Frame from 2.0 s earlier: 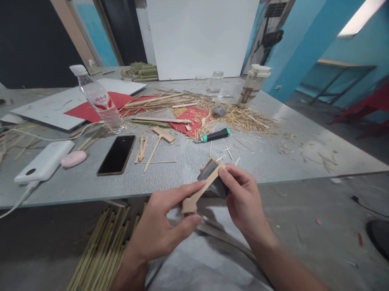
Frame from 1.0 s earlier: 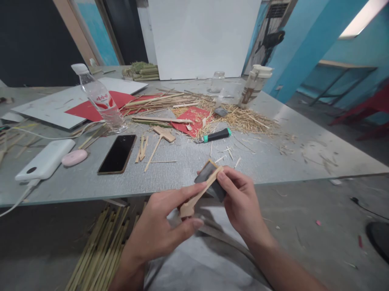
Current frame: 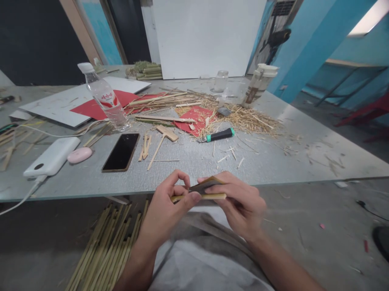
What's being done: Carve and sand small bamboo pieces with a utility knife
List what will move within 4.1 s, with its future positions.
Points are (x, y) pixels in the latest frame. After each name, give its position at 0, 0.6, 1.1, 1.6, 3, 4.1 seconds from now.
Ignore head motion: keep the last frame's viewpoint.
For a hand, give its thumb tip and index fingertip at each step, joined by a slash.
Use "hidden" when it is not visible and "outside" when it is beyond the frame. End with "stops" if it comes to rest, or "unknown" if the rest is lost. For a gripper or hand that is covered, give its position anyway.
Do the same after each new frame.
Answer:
carved flat bamboo piece: (203, 197) (177, 169) (186, 167) (188, 167) (201, 172) (194, 170)
dark gray sandpaper: (207, 185) (213, 171) (230, 169) (222, 167) (231, 155) (211, 161)
left hand: (202, 190)/(187, 190) (171, 169)/(170, 168) (185, 167)/(189, 165) (188, 167)/(190, 168) (203, 183)/(207, 167) (193, 189)/(196, 178)
right hand: (212, 196)/(203, 193) (214, 181)/(214, 161) (230, 170)/(227, 171) (217, 171)/(223, 169) (213, 156)/(213, 155) (208, 159)/(208, 161)

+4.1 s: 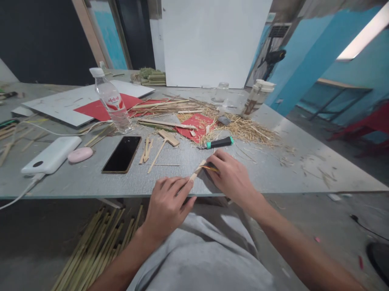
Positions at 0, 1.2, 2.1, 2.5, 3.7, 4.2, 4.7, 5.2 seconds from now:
carved flat bamboo piece: (194, 175) (189, 177) (190, 175) (189, 177) (191, 172) (186, 177) stops
left hand: (193, 194)/(196, 183) (193, 194)/(191, 184) (189, 191)/(191, 184) (189, 191)/(191, 185) (185, 182)/(193, 177) (184, 180)/(186, 178) stops
right hand: (208, 166)/(208, 167) (199, 174)/(194, 171) (205, 179)/(192, 172) (206, 177)/(192, 169) (204, 165)/(193, 165) (205, 176)/(189, 170) (205, 174)/(190, 168) (204, 169)/(189, 162)

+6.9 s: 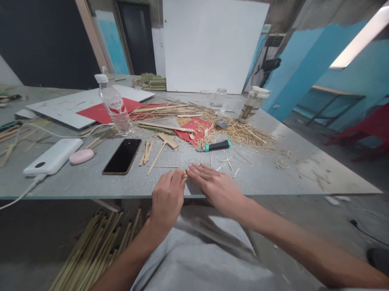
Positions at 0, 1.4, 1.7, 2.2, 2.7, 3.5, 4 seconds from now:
left hand: (183, 175)/(185, 181) (182, 175)/(185, 182) (184, 176)/(186, 182) (187, 177)/(188, 185) (187, 177)/(188, 183) (185, 176)/(187, 177) (184, 176)/(186, 172)

